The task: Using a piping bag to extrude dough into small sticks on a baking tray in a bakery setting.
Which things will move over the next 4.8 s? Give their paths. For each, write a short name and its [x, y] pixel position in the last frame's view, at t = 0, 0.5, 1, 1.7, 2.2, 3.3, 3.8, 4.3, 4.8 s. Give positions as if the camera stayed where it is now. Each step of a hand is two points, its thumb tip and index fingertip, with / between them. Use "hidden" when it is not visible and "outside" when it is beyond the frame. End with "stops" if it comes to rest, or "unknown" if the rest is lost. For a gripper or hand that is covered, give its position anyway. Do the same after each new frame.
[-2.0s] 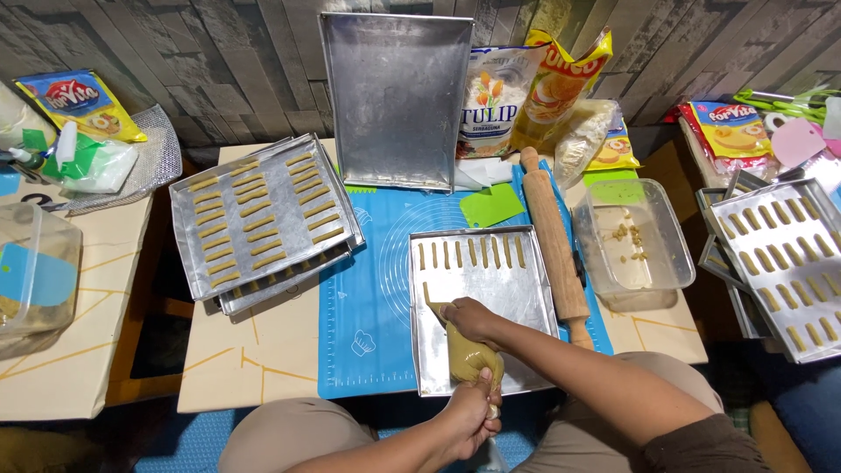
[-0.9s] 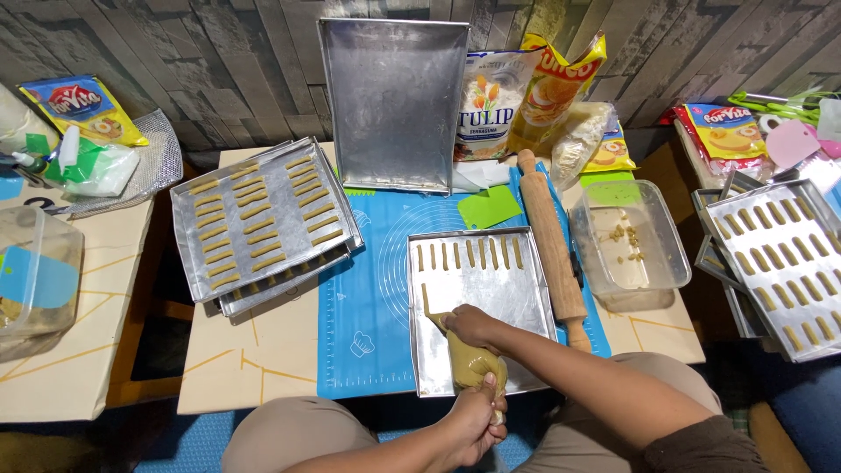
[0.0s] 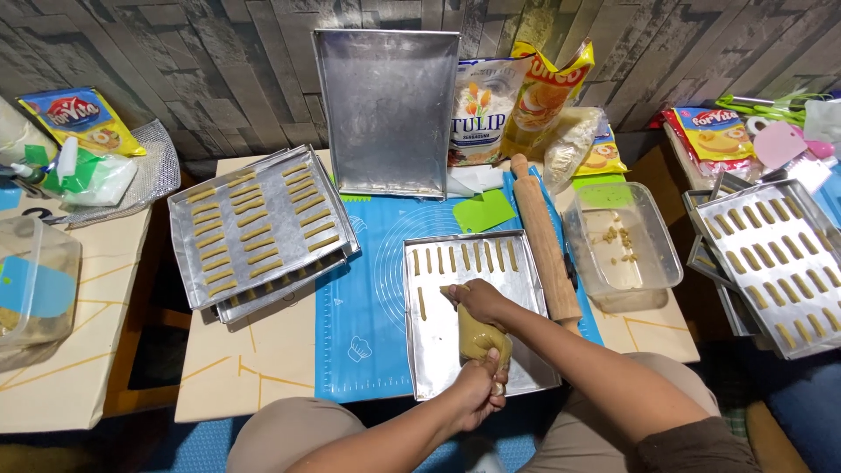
dough-filled piping bag: [477, 336] [472, 334] [472, 335] [475, 344] [476, 348] [478, 357] [483, 366] [503, 337] [504, 343]
left hand: [497, 346]/[502, 365] [491, 342]/[498, 359] [490, 343]/[498, 359] [493, 350]/[501, 369] [495, 355]/[500, 375] [499, 365]/[505, 386] [506, 374]/[510, 395] [515, 366]/[508, 387] [513, 371]/[509, 395]
right hand: [450, 285]/[458, 307] [447, 283]/[452, 303] [445, 284]/[452, 305] [447, 293]/[455, 314] [448, 299]/[452, 317] [447, 309]/[450, 322] [451, 320]/[460, 333] [480, 313]/[499, 275] [490, 311]/[490, 298]

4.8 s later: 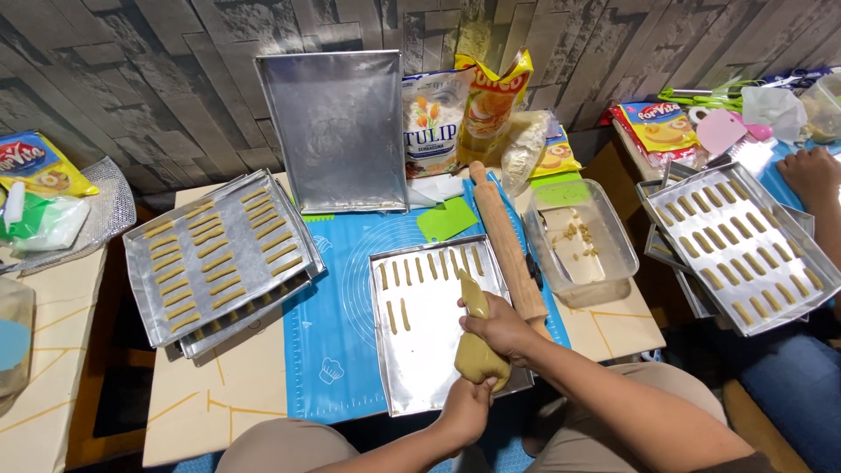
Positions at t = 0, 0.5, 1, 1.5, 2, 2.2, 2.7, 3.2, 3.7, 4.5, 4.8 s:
dough-filled piping bag: [478, 349] [471, 344] [462, 350] [458, 351] [457, 352] [458, 355] [461, 360] [463, 365] [464, 369] [467, 374] [467, 377]
left hand: [491, 377]/[488, 401] [486, 366]/[490, 383] [479, 363]/[484, 383] [473, 357]/[478, 378] [473, 358]/[479, 378] [473, 361]/[480, 381] [477, 367]/[482, 386] [479, 370]/[484, 391] [482, 375]/[487, 397] [486, 381]/[490, 404] [487, 383]/[492, 409]
right hand: [461, 319]/[461, 306] [446, 312]/[448, 311] [430, 303]/[443, 324] [425, 303]/[437, 311] [425, 302]/[419, 297] [425, 303]/[419, 300] [428, 309]/[435, 323] [432, 314]/[436, 322] [433, 318]/[433, 326] [435, 325]/[440, 348] [435, 327]/[446, 349]

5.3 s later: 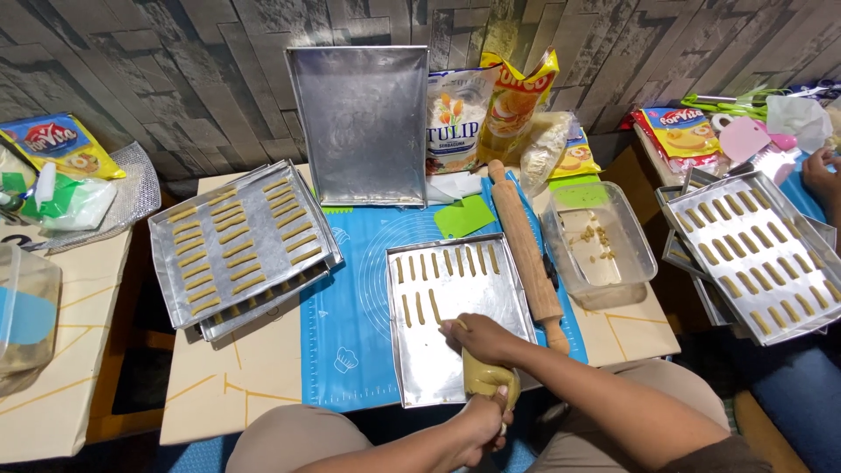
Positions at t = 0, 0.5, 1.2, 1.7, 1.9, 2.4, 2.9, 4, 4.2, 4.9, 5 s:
dough-filled piping bag: [482, 373] [482, 342] [478, 343] [480, 350] [481, 351] [484, 358] [486, 363] [493, 372] [493, 349] [491, 314] [491, 312]
left hand: [503, 382]/[508, 407] [497, 350]/[502, 371] [494, 349]/[496, 372] [496, 356]/[500, 379] [498, 359]/[500, 380] [500, 365]/[502, 388] [503, 370]/[504, 393] [511, 381]/[512, 407] [507, 371]/[511, 392] [486, 353]/[483, 364] [485, 350]/[483, 357]
right hand: [446, 323]/[453, 334] [455, 288]/[468, 313] [455, 289]/[451, 298] [458, 303]/[449, 303] [457, 298]/[453, 313] [456, 304]/[457, 324] [462, 313]/[461, 328] [464, 325]/[472, 346] [468, 309]/[471, 299] [483, 289]/[480, 274] [481, 283]/[480, 281]

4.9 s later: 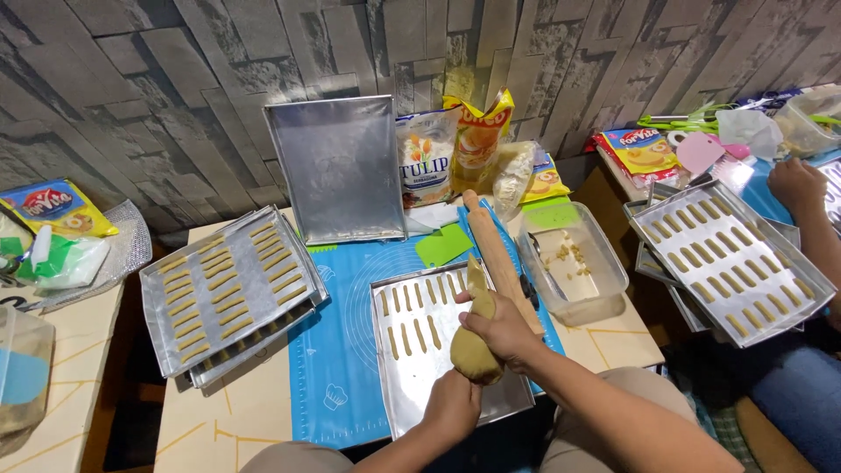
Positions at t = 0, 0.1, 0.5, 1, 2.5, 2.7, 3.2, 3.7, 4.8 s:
left hand: [475, 381]/[473, 392] [473, 378]/[472, 385] [465, 368]/[464, 376] [468, 371]/[465, 375] [484, 358]/[489, 352] [494, 375]/[485, 378] [487, 373]/[484, 366] stops
right hand: [462, 316]/[459, 302] [459, 311]/[459, 308] [455, 307]/[460, 305] [454, 301]/[467, 293] [456, 309]/[451, 301] [455, 303]/[444, 316] [453, 301]/[443, 320] [458, 305]/[450, 312] [455, 306]/[443, 320]

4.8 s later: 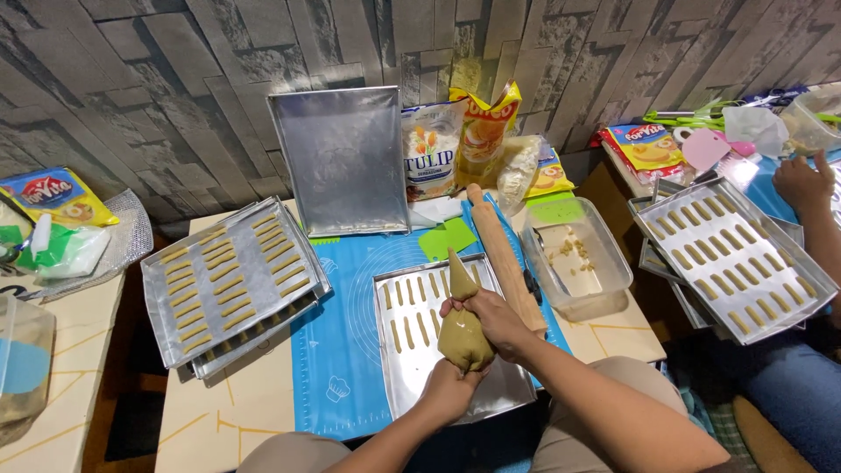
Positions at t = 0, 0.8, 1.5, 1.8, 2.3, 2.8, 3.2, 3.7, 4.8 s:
dough-filled piping bag: [464, 330] [471, 334] [482, 356] [483, 363] [479, 367] [479, 354] [478, 361] stops
left hand: [487, 366]/[484, 362] [493, 371]/[489, 371] [508, 383]/[504, 393] [508, 388]/[505, 398] [502, 382]/[496, 400] [496, 369]/[495, 393] [492, 372]/[493, 394] [486, 370]/[489, 391] [490, 373]/[492, 398]
right hand: [458, 299]/[446, 313] [466, 311]/[452, 303] [466, 329]/[457, 323] [461, 324]/[461, 329] [456, 324]/[459, 339] [463, 316]/[462, 328] [457, 323]/[460, 341] [454, 318]/[460, 341] [455, 326]/[463, 344]

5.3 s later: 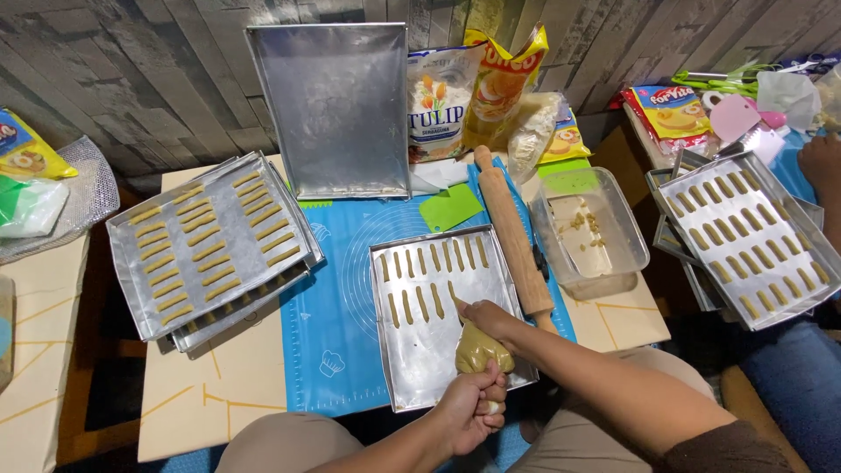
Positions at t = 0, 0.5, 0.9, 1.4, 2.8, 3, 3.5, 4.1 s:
left hand: [497, 356]/[498, 381] [500, 362]/[502, 388] [501, 365]/[502, 392] [504, 367]/[504, 396] [513, 378]/[508, 375] [513, 377]/[505, 374] [512, 365]/[506, 379] [509, 363]/[502, 379]
right hand: [457, 304]/[462, 320] [461, 309]/[463, 324] [460, 311]/[463, 325] [462, 316]/[468, 325] [476, 301]/[479, 308] [478, 298]/[481, 312] [476, 282]/[478, 310] [465, 284]/[471, 302]

